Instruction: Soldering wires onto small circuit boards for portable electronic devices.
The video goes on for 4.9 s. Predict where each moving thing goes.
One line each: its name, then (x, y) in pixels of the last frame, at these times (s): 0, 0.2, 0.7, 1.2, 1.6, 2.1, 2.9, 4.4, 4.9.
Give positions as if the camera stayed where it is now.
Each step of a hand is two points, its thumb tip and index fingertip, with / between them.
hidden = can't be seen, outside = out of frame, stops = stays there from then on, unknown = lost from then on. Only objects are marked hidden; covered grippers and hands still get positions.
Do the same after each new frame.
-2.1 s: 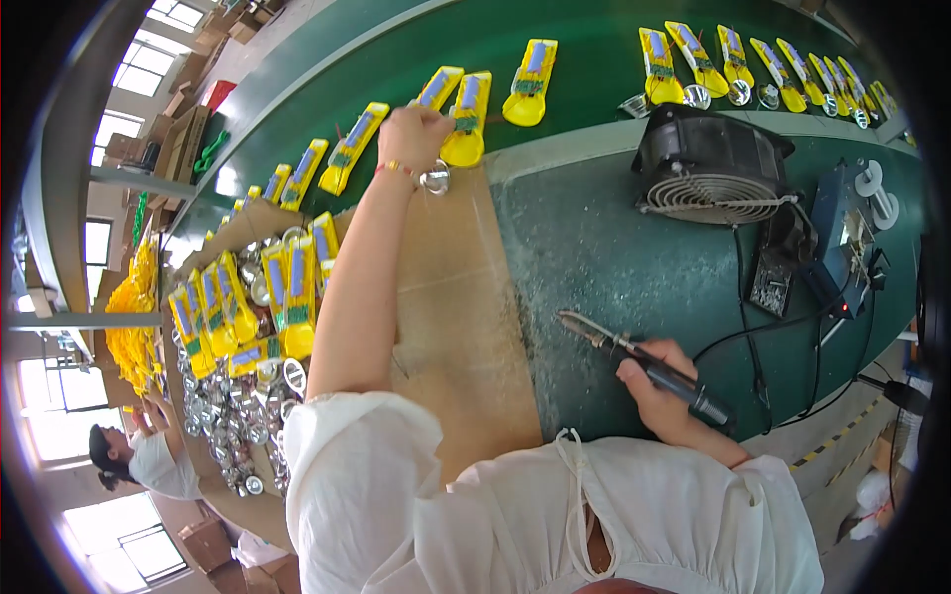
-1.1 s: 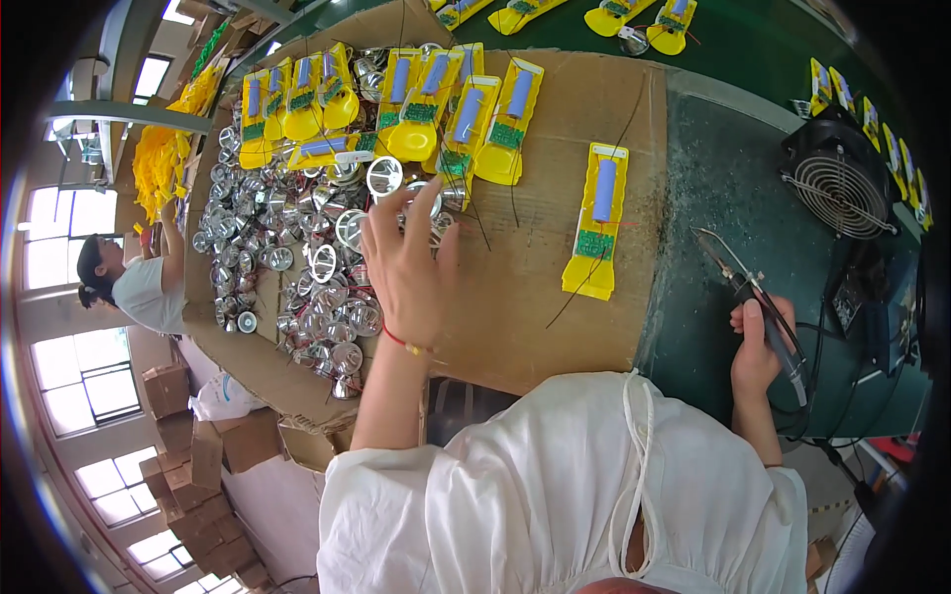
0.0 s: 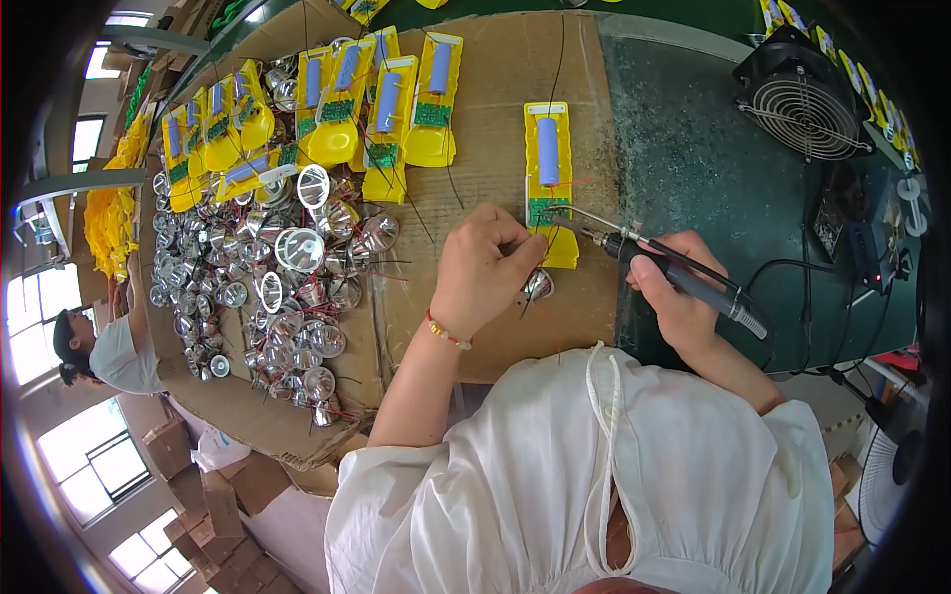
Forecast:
soldering iron with solder feeder: (669, 270) (666, 272) (700, 282) (706, 291) (708, 291) (679, 280) (700, 277) (727, 252) (743, 268)
silver reflector cup with wires: (538, 284) (536, 285) (535, 282) (534, 280) (516, 277) (517, 278) (519, 284) outside outside
left hand: (536, 239)/(527, 248) (538, 242)/(528, 248) (535, 240)/(524, 244) (418, 242)/(384, 194) (555, 312)/(560, 306) (530, 246)/(524, 244) (530, 250)/(521, 251) (529, 212)/(516, 226) (355, 184)/(344, 182)
right hand: (640, 257)/(647, 249) (636, 260)/(646, 251) (675, 271)/(680, 261) (686, 275)/(690, 266) (682, 277)/(687, 269) (653, 266)/(660, 255) (678, 264)/(682, 254) (714, 246)/(717, 238) (724, 253)/(724, 246)

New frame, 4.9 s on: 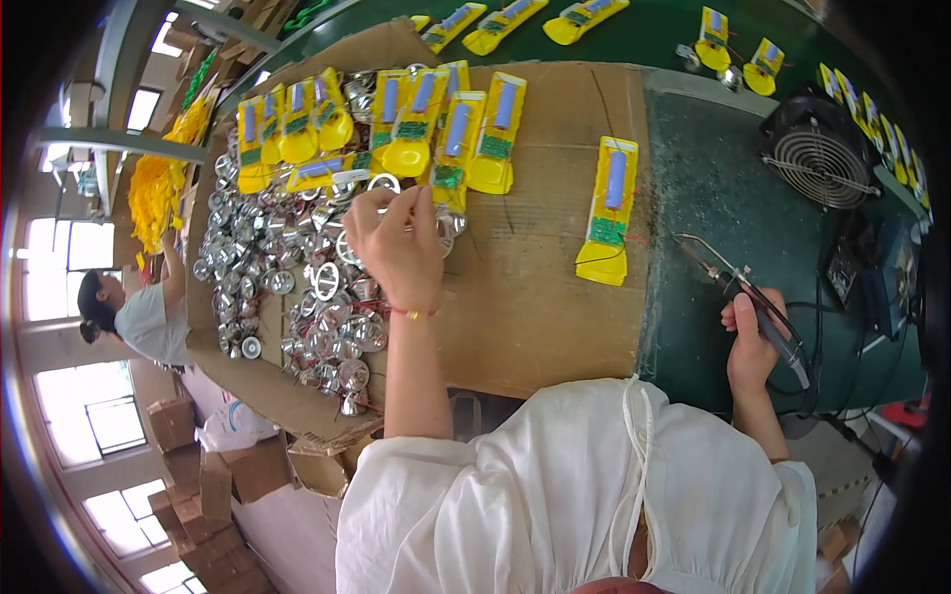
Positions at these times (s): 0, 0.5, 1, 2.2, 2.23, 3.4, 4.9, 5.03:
soldering iron with solder feeder: (758, 307) (709, 312) (706, 312) (705, 306) (705, 304) (751, 301) (757, 292) (759, 299)
yellow housing with battery and circuit board: (608, 211) (608, 211) (608, 211) (608, 211) (608, 211) (655, 133) (702, 27) (702, 27)
silver reflector cup with wires: hidden hidden hidden (592, 280) (591, 280) (663, 206) (688, 53) (688, 53)
left hand: (424, 193)/(414, 190) (565, 248)/(563, 253) (581, 246)/(570, 249) (583, 243)/(572, 250) (583, 245)/(573, 251) (610, 182)/(605, 189) (392, 206)/(387, 202) (361, 206)/(354, 198)
right hand: (741, 292)/(742, 288) (683, 300)/(694, 287) (676, 301)/(688, 290) (679, 289)/(688, 283) (679, 287)/(687, 282) (734, 286)/(741, 285) (749, 282)/(747, 276) (748, 287)/(746, 281)

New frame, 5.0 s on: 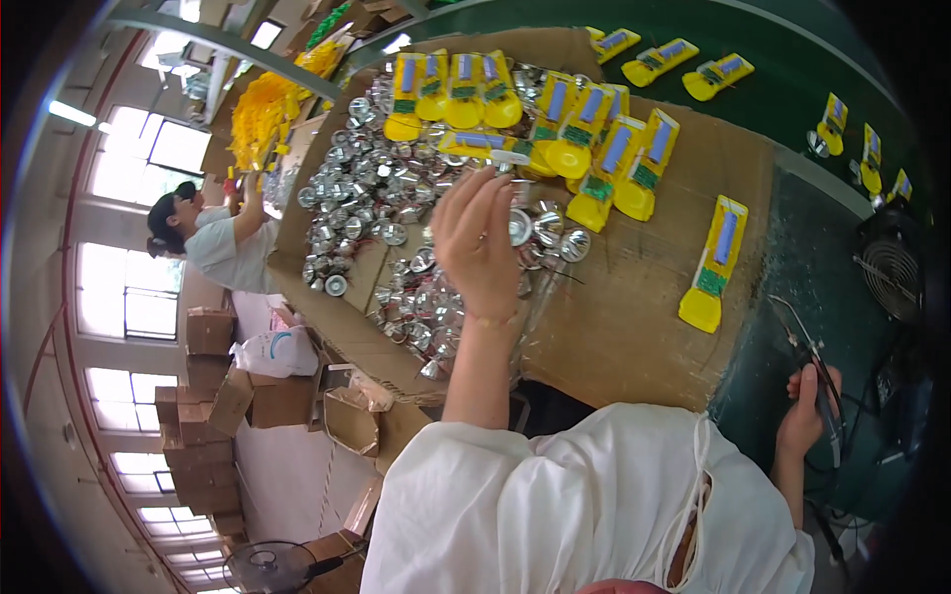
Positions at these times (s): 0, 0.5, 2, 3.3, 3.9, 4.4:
soldering iron with solder feeder: (817, 377) (776, 380) (779, 370) (772, 372) (790, 376) (808, 380)
yellow housing with battery and circuit board: (715, 263) (715, 263) (715, 263) (715, 263) (715, 263) (750, 219)
silver reflector cup with wires: hidden (678, 327) (698, 323) (706, 321) (708, 323) (761, 282)
left hand: (514, 192)/(510, 182) (665, 292)/(658, 288) (683, 288)/(672, 292) (694, 295)/(686, 292) (690, 293)/(683, 289) (710, 251)/(702, 249)
right hand: (811, 364)/(810, 358) (762, 365)/(770, 359) (766, 352)/(771, 348) (755, 351)/(762, 349) (781, 360)/(786, 356) (793, 365)/(803, 363)

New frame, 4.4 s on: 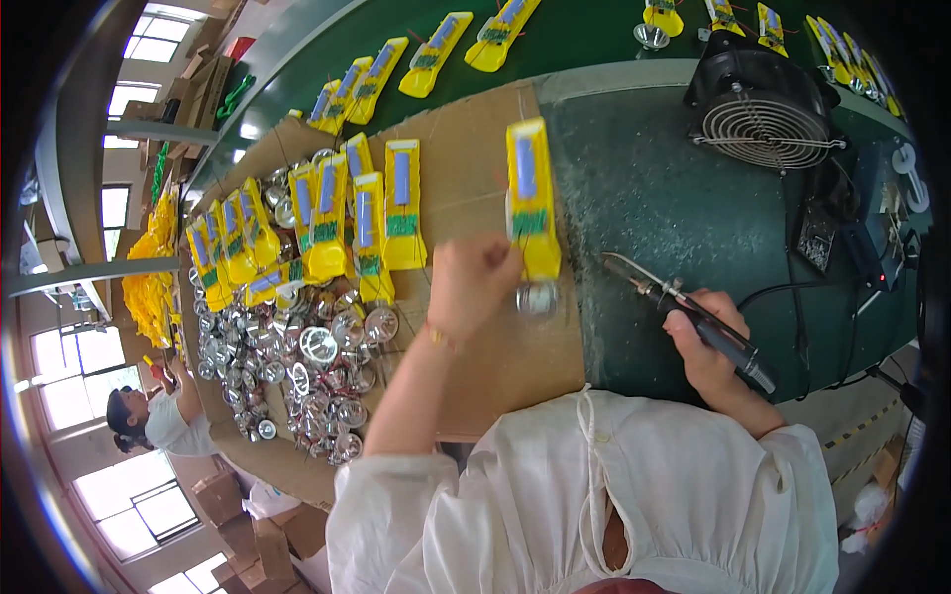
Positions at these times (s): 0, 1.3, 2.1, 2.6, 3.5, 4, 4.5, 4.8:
soldering iron with solder feeder: (698, 321) (699, 316) (635, 348) (633, 342) (629, 332) (675, 325) (688, 306) (684, 308)
yellow housing with battery and circuit board: (530, 199) (620, 5) stops
yellow housing with battery and circuit board: (502, 33) (502, 33) (502, 33) (502, 33) (502, 33) (502, 33) (557, 79) (651, 66)
yellow housing with battery and circuit board: (435, 53) (435, 53) (435, 53) (435, 53) (435, 53) (435, 53) (435, 53) (491, 27)
silver reflector cup with wires: (536, 298) (612, 56) stops
silver reflector cup with wires: hidden hidden hidden hidden (463, 385) (466, 388) (565, 162) (618, 101)
left hand: (516, 248)/(510, 248) (360, 319)/(349, 313) (506, 315)/(500, 315) (508, 313)/(502, 314) (512, 311)/(504, 316) (505, 313)/(496, 317) (533, 124)/(522, 128) (495, 58)/(476, 32)
right hand: (671, 316)/(683, 305) (682, 309)/(686, 294) (607, 343)/(620, 330) unknown

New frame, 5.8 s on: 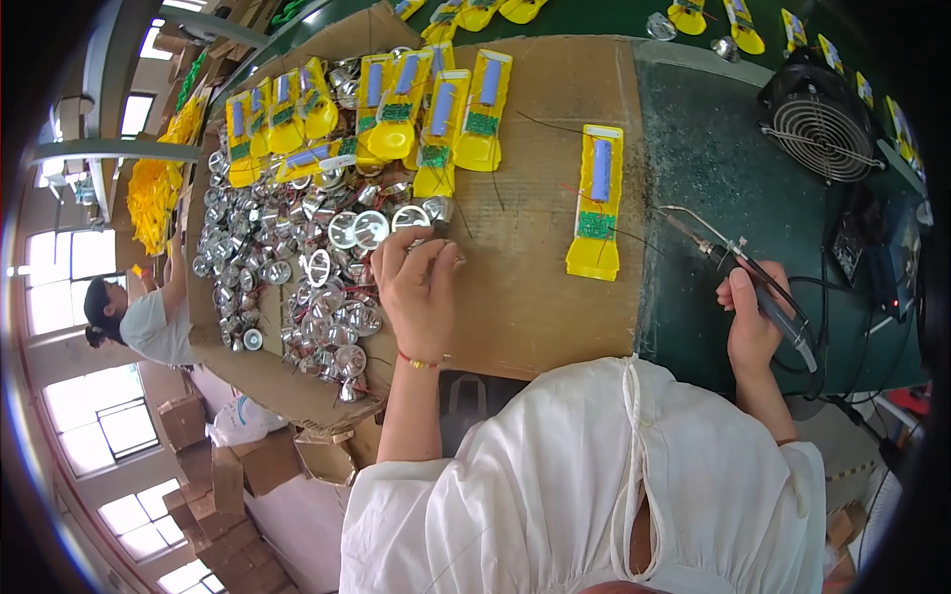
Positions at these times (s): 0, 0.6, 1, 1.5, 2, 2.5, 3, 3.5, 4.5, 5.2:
soldering iron with solder feeder: (753, 287) (696, 289) (700, 284) (713, 292) (711, 301) (704, 300) (722, 294) (745, 279) (751, 264) (745, 281)
yellow housing with battery and circuit board: (597, 202) (597, 202) (597, 202) (597, 202) (597, 202) (597, 202) (597, 202) (643, 103) (690, 10) (690, 10)
silver reflector cup with wires: (434, 255) hidden hidden hidden hidden hidden hidden (611, 178) (673, 27) (673, 27)
left hand: (451, 253)/(446, 243) (572, 242)/(567, 246) (573, 239)/(566, 247) (564, 235)/(561, 240) (581, 267)/(576, 260) (583, 252)/(575, 248) (580, 253)/(573, 253) (607, 147)/(593, 153) (534, 239)/(511, 235) (457, 264)/(443, 253)
right hand: (739, 268)/(739, 260) (670, 280)/(680, 271) (672, 273)/(679, 269) (688, 278)/(695, 272) (688, 287)/(695, 280) (678, 285)/(686, 278) (702, 276)/(706, 272) (722, 263)/(728, 259) (741, 250)/(741, 244) (735, 265)/(734, 260)

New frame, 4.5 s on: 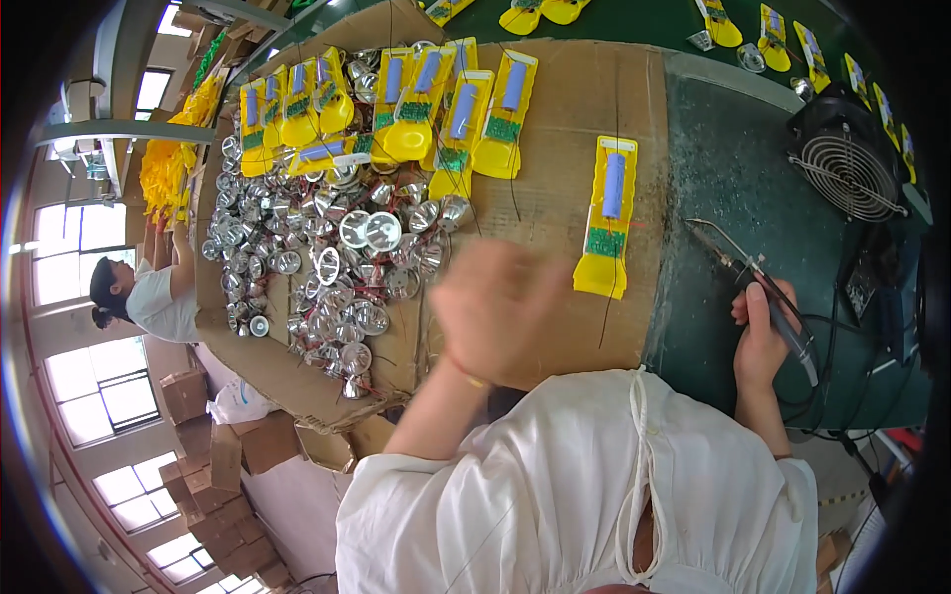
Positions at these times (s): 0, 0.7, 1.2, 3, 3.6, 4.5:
soldering iron with solder feeder: (764, 297) (756, 315) (764, 327) (714, 312) (719, 325) (727, 327)
silver reflector cup with wires: hidden (502, 241) (502, 241) (557, 320) hidden hidden
silver reflector cup with wires: hidden (451, 261) (461, 236) (466, 263) stops
left hand: (550, 255)/(527, 249) (471, 269)/(457, 258) (492, 249)/(497, 241) (589, 268)/(578, 274) (598, 264)/(586, 265) (600, 258)/(588, 259)
right hand: (756, 283)/(757, 276) (748, 299)/(748, 292) (752, 311)/(753, 302) (683, 296)/(691, 293) (693, 309)/(702, 303) (707, 306)/(713, 302)

